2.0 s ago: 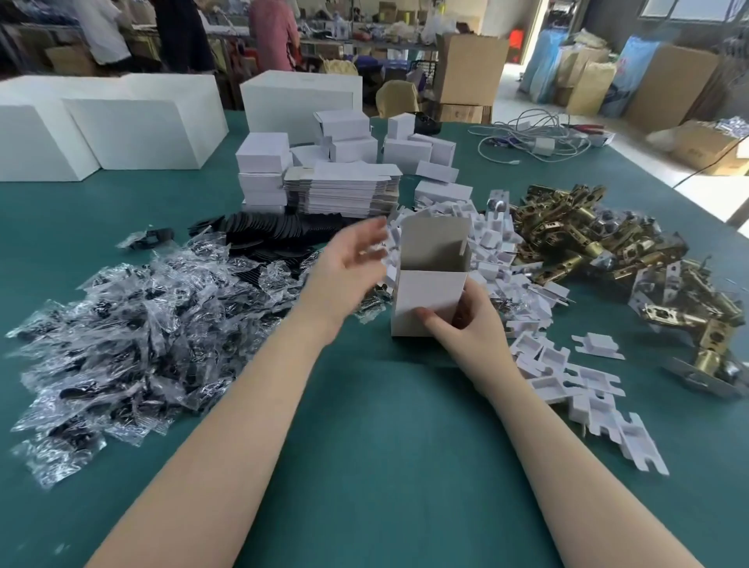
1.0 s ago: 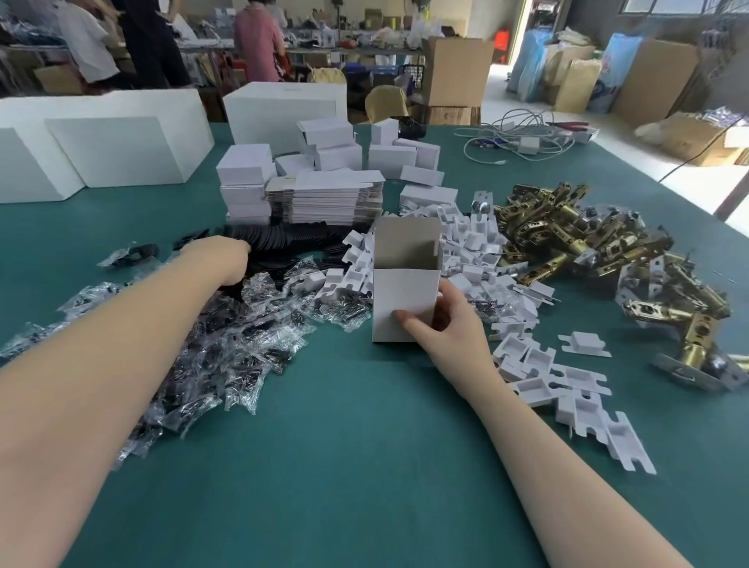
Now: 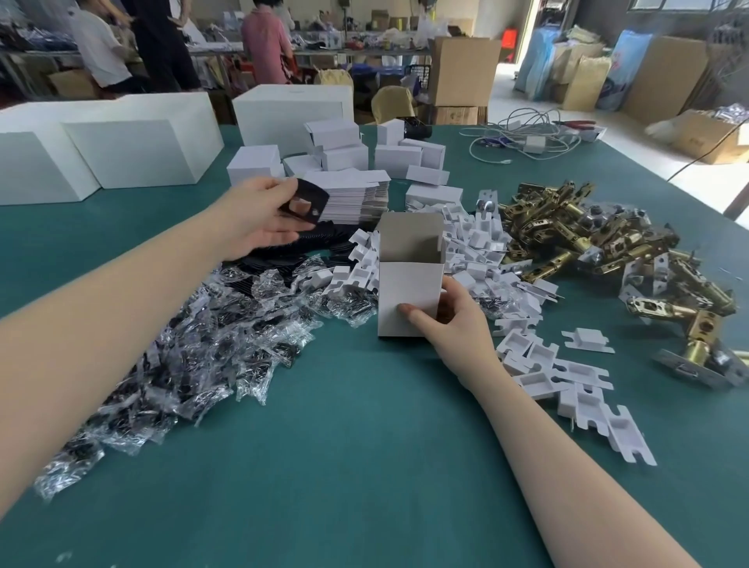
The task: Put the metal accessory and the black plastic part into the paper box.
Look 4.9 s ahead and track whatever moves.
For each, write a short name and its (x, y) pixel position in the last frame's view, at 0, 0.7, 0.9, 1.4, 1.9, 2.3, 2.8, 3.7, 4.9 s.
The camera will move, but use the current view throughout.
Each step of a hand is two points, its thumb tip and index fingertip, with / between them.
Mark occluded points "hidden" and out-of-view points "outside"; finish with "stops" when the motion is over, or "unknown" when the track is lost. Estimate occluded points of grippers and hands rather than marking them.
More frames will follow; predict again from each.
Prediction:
small white paper box: (411, 289) (410, 291) (411, 290) (410, 291) (411, 290) (407, 283) (405, 285) (403, 288) (396, 293)
black plate with holes: (305, 201) (322, 215) (326, 206) (419, 215) (422, 245) (412, 240) (410, 236) hidden hidden
left hand: (298, 183)/(305, 192) (324, 230)/(331, 209) (329, 205)/(335, 211) (428, 214)/(428, 202) (424, 246)/(437, 234) (426, 232)/(442, 228) (423, 221)/(435, 222) (417, 240)/(432, 250) (283, 236)/(290, 223)
right hand: (402, 306)/(418, 276) (403, 308)/(416, 281) (402, 307)/(417, 280) (400, 307)/(416, 277) (404, 299)/(418, 278) (416, 286)/(425, 266) (417, 288)/(423, 267) (419, 282)/(419, 265) (401, 307)/(411, 279)

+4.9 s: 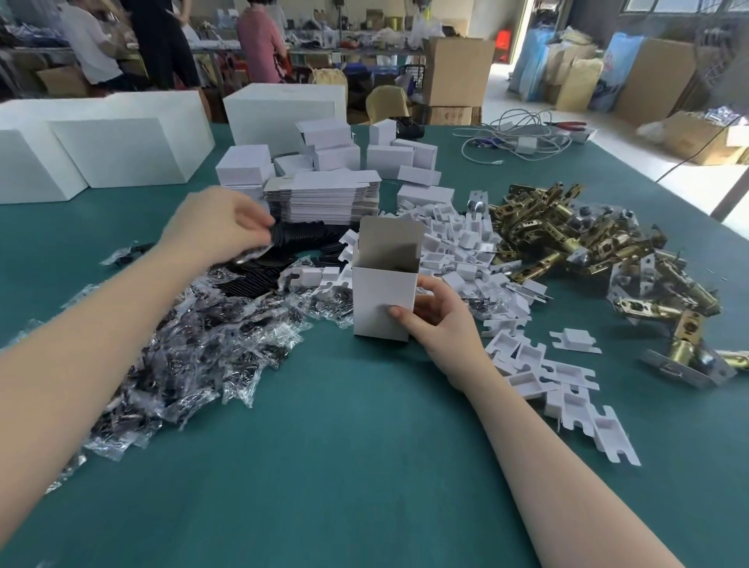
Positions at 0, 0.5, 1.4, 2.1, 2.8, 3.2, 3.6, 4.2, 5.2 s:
small clear bag of screws: (249, 252) (394, 260) (386, 270) (390, 272) hidden hidden hidden hidden hidden
left hand: (271, 237)/(278, 224) (405, 248)/(409, 239) (361, 265)/(359, 250) (361, 266)/(376, 261) (370, 267)/(376, 241) (379, 286)/(385, 270) (376, 277)/(383, 263) (377, 273)/(381, 261) (392, 319)/(380, 281)
right hand: (390, 309)/(400, 280) (389, 308)/(400, 280) (397, 310)/(410, 272) (411, 265)/(401, 274) (420, 262)/(413, 247) (403, 286)/(408, 271) (403, 282)/(406, 265) (407, 275)/(412, 268) (384, 330)/(395, 285)

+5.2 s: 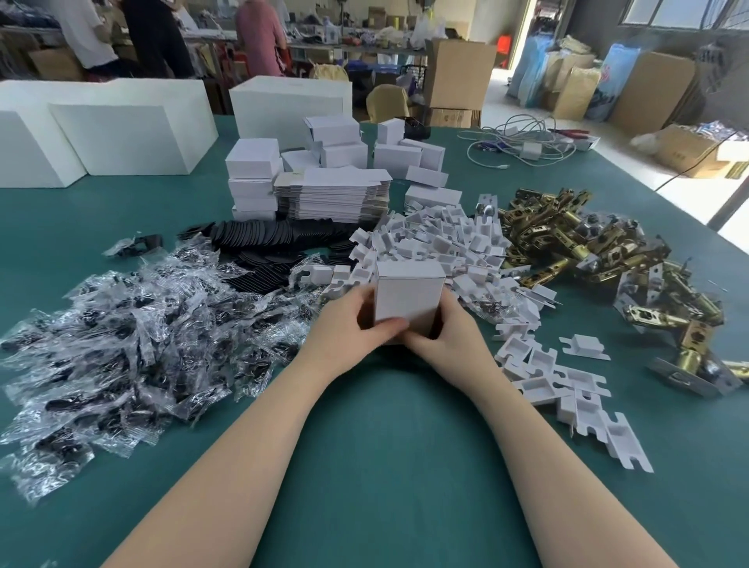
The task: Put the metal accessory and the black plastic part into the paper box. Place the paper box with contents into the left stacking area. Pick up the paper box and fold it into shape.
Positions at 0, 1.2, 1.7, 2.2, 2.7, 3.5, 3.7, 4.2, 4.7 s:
small white paper box: (408, 297) (239, 118) (268, 146) (264, 143) (261, 143) (250, 144) stops
left hand: (405, 321)/(393, 282) (220, 118)/(222, 123) (275, 138)/(252, 128) (273, 158)/(252, 133) (272, 164)/(244, 136) (429, 276)/(440, 279) (416, 306)/(431, 296) (409, 277)/(418, 267) (318, 198)/(324, 182)
right hand: (396, 331)/(409, 287) (415, 297)/(402, 299) (406, 304)/(400, 303) (405, 305)/(399, 304) (403, 307)/(396, 304) (412, 315)/(406, 306) (414, 322)/(400, 314) (442, 316)/(433, 302) (423, 337)/(421, 321)

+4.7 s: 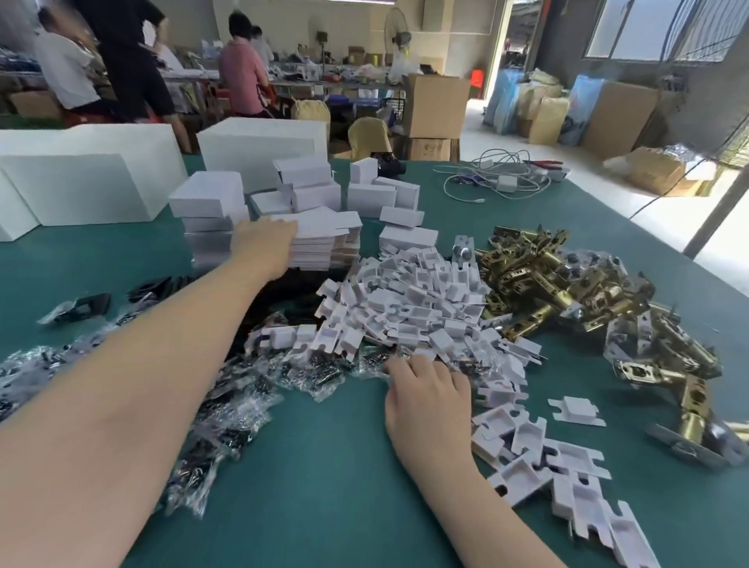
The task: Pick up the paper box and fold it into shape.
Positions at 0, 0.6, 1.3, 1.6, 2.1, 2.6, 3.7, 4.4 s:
white folding carton blank: (314, 223) (356, 273) (377, 412) (366, 395) (398, 352) (369, 336) (404, 354) (389, 360)
left hand: (283, 247)/(290, 229) (346, 304)/(341, 289) (344, 365)/(355, 357) (329, 355)/(338, 338) (351, 360)/(344, 326) (380, 387)/(387, 369) (372, 372)/(366, 334) (370, 399)/(356, 329)
right hand: (400, 402)/(396, 386) (425, 334)/(431, 308) (403, 381)/(407, 360) (431, 355)/(431, 332) (412, 377)/(408, 349) (395, 376)/(418, 347) (394, 375)/(434, 328) (430, 383)/(425, 337)

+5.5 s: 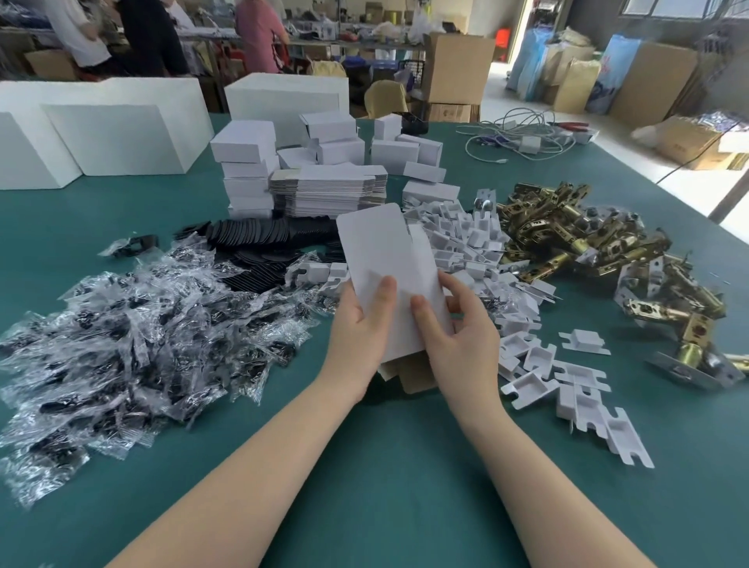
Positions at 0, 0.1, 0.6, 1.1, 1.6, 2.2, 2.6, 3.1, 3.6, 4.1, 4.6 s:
white folding carton blank: (394, 293) (394, 293) (407, 302) (413, 325) (404, 324) (407, 297) (403, 291) (418, 298) (418, 300) (409, 291) (415, 294)
left hand: (391, 275)/(382, 263) (390, 271)/(380, 262) (383, 279)/(391, 280) (390, 276)/(382, 317) (364, 277)/(370, 308) (384, 286)/(376, 257) (369, 293)/(396, 261) (394, 303)/(396, 278) (397, 307)/(395, 289) (389, 287)/(392, 270) (396, 294)/(402, 289)
right hand: (418, 297)/(438, 270) (417, 295)/(431, 274) (445, 286)/(426, 309) (452, 283)/(449, 322) (447, 290)/(438, 322) (434, 287)/(435, 262) (445, 284)/(434, 264) (438, 293)/(435, 276) (450, 286)/(445, 277) (428, 305)/(430, 293) (446, 283)/(452, 275)

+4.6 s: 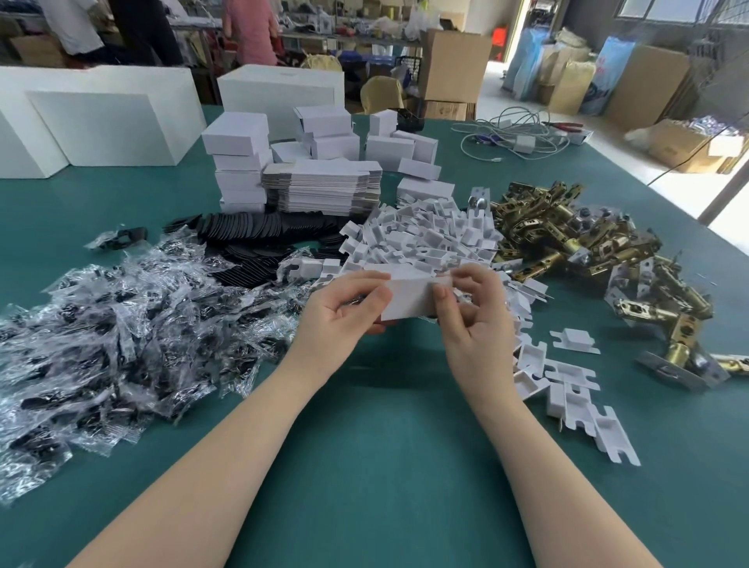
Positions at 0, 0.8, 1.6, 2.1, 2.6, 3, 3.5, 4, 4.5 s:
white folding carton blank: (407, 292) (401, 275) (401, 257) (396, 255) (397, 256) (400, 255) (405, 255) (404, 258) (397, 264)
left hand: (388, 291)/(394, 286) (392, 304)/(399, 278) (398, 309)/(389, 265) (395, 300)/(384, 265) (396, 315)/(387, 261) (396, 309)/(389, 261) (401, 306)/(395, 262) (415, 313)/(397, 269) (419, 317)/(396, 276)
right hand: (438, 280)/(444, 273) (425, 299)/(439, 290) (429, 294)/(431, 260) (423, 301)/(426, 264) (424, 302)/(427, 263) (425, 295)/(435, 259) (427, 290)/(435, 262) (414, 299)/(431, 266) (414, 296)/(428, 266)

